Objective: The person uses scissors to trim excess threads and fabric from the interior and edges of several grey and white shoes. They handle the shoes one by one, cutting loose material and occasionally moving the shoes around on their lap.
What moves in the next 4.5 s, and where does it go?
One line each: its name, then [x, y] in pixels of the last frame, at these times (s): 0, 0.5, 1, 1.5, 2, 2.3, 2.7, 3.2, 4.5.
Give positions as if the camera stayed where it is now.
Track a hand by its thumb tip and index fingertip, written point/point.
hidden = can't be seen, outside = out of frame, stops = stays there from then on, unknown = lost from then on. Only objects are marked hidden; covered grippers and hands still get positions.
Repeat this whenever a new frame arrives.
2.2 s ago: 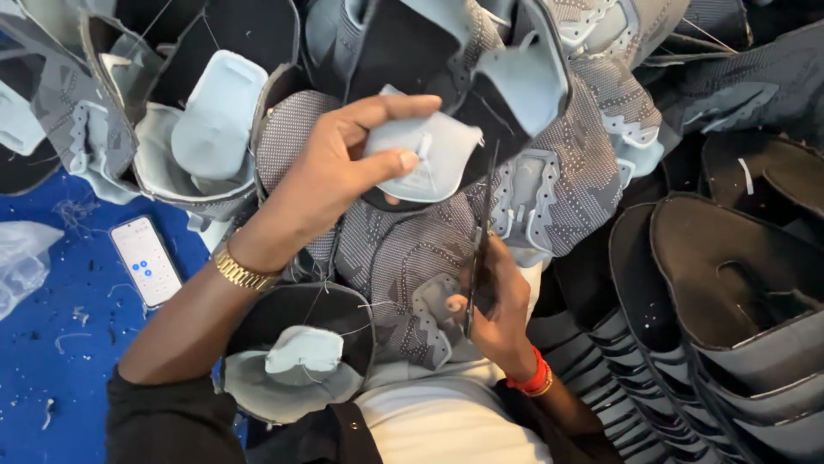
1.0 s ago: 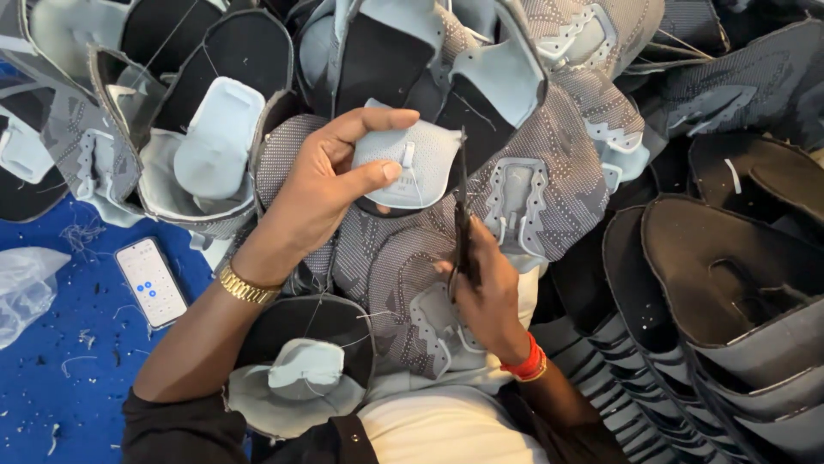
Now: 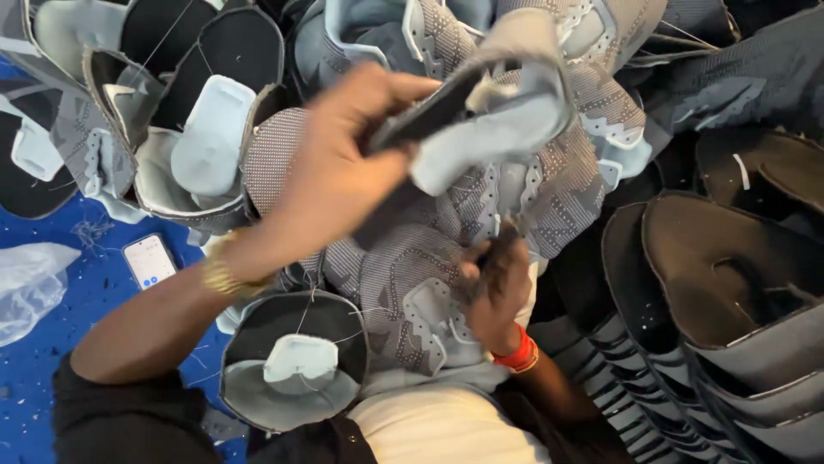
black-handled scissors: [503, 235] [529, 215] [536, 216] [544, 207] [540, 200] [576, 225] [610, 171] [576, 128] [407, 227]
grey knit shoe upper: [463, 129] [448, 162] [451, 164] [466, 157] [449, 182] [479, 110] [496, 145] [435, 124] [356, 81]
left hand: [404, 154]/[431, 96] [414, 261]/[428, 244] [410, 159]/[407, 59] [414, 151]/[408, 46] [437, 189]/[447, 144] [448, 219]/[484, 187] [437, 228]/[451, 173] [348, 157]/[408, 147] [336, 123]/[308, 60]
right hand: [476, 262]/[511, 230] [478, 252]/[519, 215] [486, 259]/[526, 217] [493, 251]/[530, 211] [492, 247]/[527, 213] [534, 259]/[527, 242] [519, 194]/[540, 157] [477, 170]/[500, 134] [431, 318]/[400, 231]

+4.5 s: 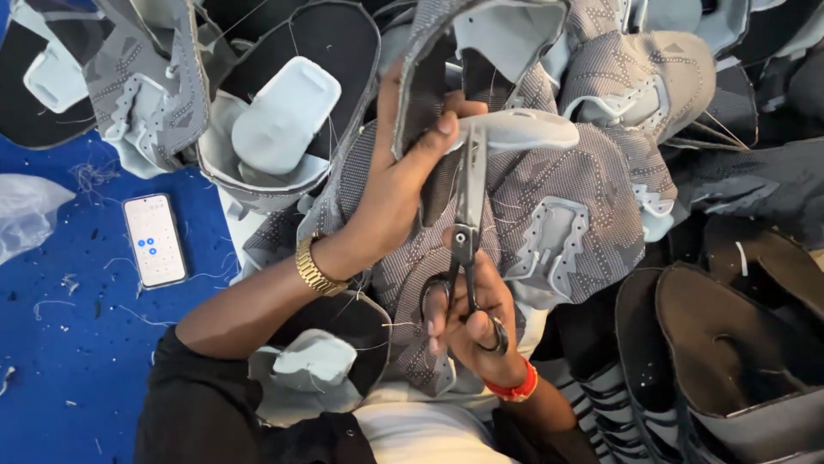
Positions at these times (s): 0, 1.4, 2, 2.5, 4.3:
black-handled scissors: [465, 236] [470, 244] [520, 284] [511, 278] [574, 279]
grey knit shoe upper: [470, 90] [467, 106] outside outside outside
left hand: [440, 122]/[422, 58] [408, 102]/[455, 106] [380, 13]/outside [458, 161]/[472, 51] outside
right hand: [483, 325]/[446, 238] [494, 335]/[460, 245] [473, 347]/[520, 272] [469, 337]/[512, 265] [549, 322]/[568, 273]

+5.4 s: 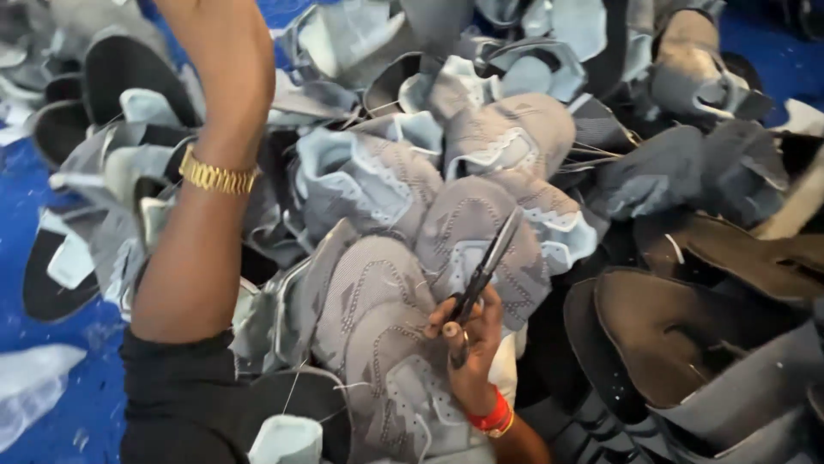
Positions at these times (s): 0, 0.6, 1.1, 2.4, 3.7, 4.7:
black-handled scissors: [478, 281] [391, 353] [262, 245] [468, 253] [397, 286] [393, 275]
grey knit shoe upper: [251, 19] [158, 97] [35, 103] [387, 194] stops
grey knit shoe upper: [354, 45] [347, 79] [310, 84] [251, 184] stops
left hand: outside [188, 131]/[147, 109] [186, 155]/[163, 144] [318, 215]/[291, 162] [353, 213]/[342, 209] [349, 207]/[333, 203]
right hand: [448, 323]/[471, 281] [441, 456]/[390, 351] [322, 309]/[272, 236] [456, 323]/[474, 256] [431, 327]/[399, 291] [428, 313]/[391, 275]

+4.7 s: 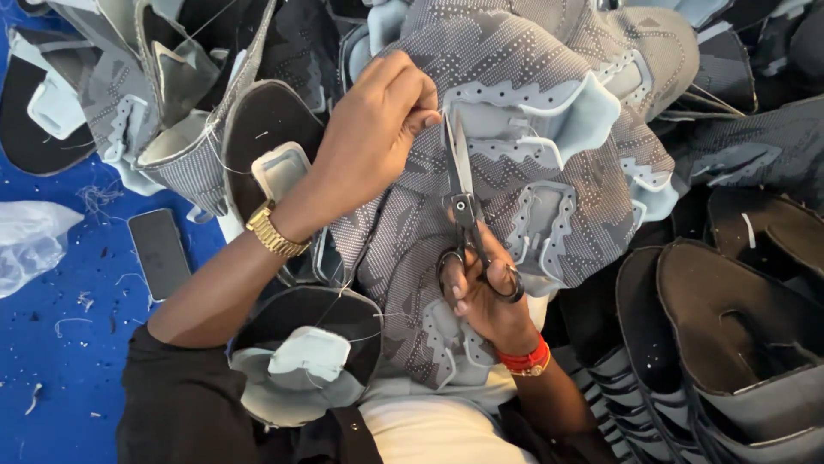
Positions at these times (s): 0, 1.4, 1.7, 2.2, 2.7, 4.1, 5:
black-handled scissors: [463, 209] [552, 223] [503, 224] [510, 215] [504, 218] [514, 269] [492, 259]
grey knit shoe upper: [489, 116] [490, 105] [491, 106] [495, 103] [501, 100] [532, 145] [521, 142]
left hand: [438, 115]/[421, 105] [543, 130]/[551, 120] [528, 93]/[522, 81] [519, 88]/[522, 76] [517, 70]/[509, 62] [484, 178]/[512, 161] [500, 165]/[492, 157]
right hand: [504, 264]/[454, 207] [510, 275]/[549, 228] [515, 300]/[503, 226] [550, 278]/[496, 226] [526, 290]/[491, 232] [495, 329]/[515, 276] [535, 313]/[481, 265]

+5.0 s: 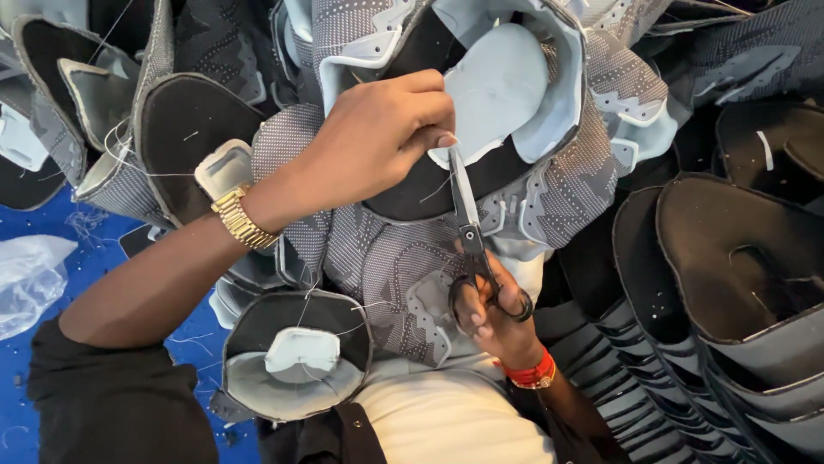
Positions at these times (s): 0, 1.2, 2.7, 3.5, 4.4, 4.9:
black-handled scissors: [470, 237] [462, 221] [456, 221] [443, 228] [500, 185] [495, 185]
left hand: [451, 140]/[440, 132] [446, 107]/[437, 113] [444, 99]/[442, 112] [490, 109]/[514, 95] [511, 56]/[501, 45] [512, 57]/[501, 47]
right hand: [519, 291]/[461, 244] [511, 277]/[452, 229] [499, 279]/[451, 229] [476, 290]/[451, 238] [539, 252]/[503, 208] [536, 247]/[501, 213]

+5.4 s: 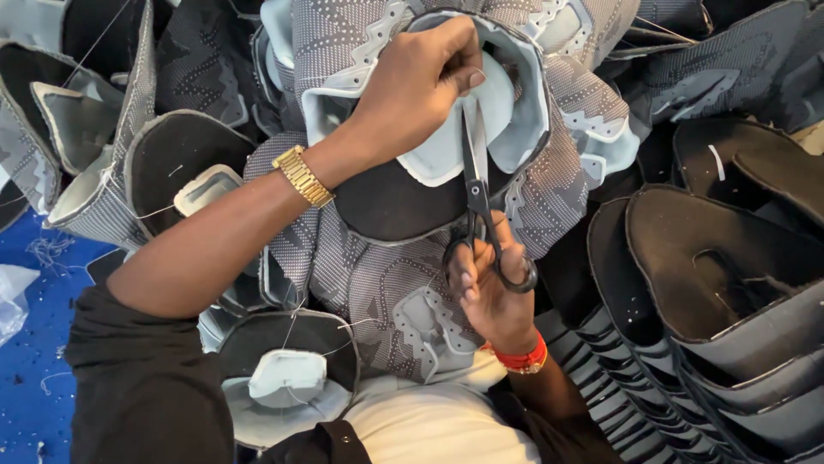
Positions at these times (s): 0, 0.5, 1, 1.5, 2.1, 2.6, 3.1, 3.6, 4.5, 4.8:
black-handled scissors: [476, 192] [468, 186] [474, 184] [479, 182] [488, 189] [476, 189] [478, 196] [500, 210] [452, 233] [453, 223]
grey knit shoe upper: [440, 129] [440, 130] [444, 127] [444, 130] [444, 127] [445, 127] [444, 128] [453, 145] [407, 132] [396, 127]
left hand: [477, 73]/[464, 67] [466, 74]/[462, 68] [448, 84]/[451, 78] [448, 83]/[450, 78] [457, 103]/[455, 98] [434, 96]/[452, 81] [444, 80]/[448, 68] [488, 83]/[483, 87] [358, 198]/[369, 194] [372, 223]/[384, 175]
right hand: [519, 256]/[480, 218] [495, 247]/[472, 220] [513, 239]/[482, 212] [526, 235]/[484, 203] [514, 252]/[496, 217] [527, 240]/[486, 218] [499, 261]/[478, 226] [480, 265]/[492, 231] [469, 302]/[458, 239] [487, 283]/[461, 234]

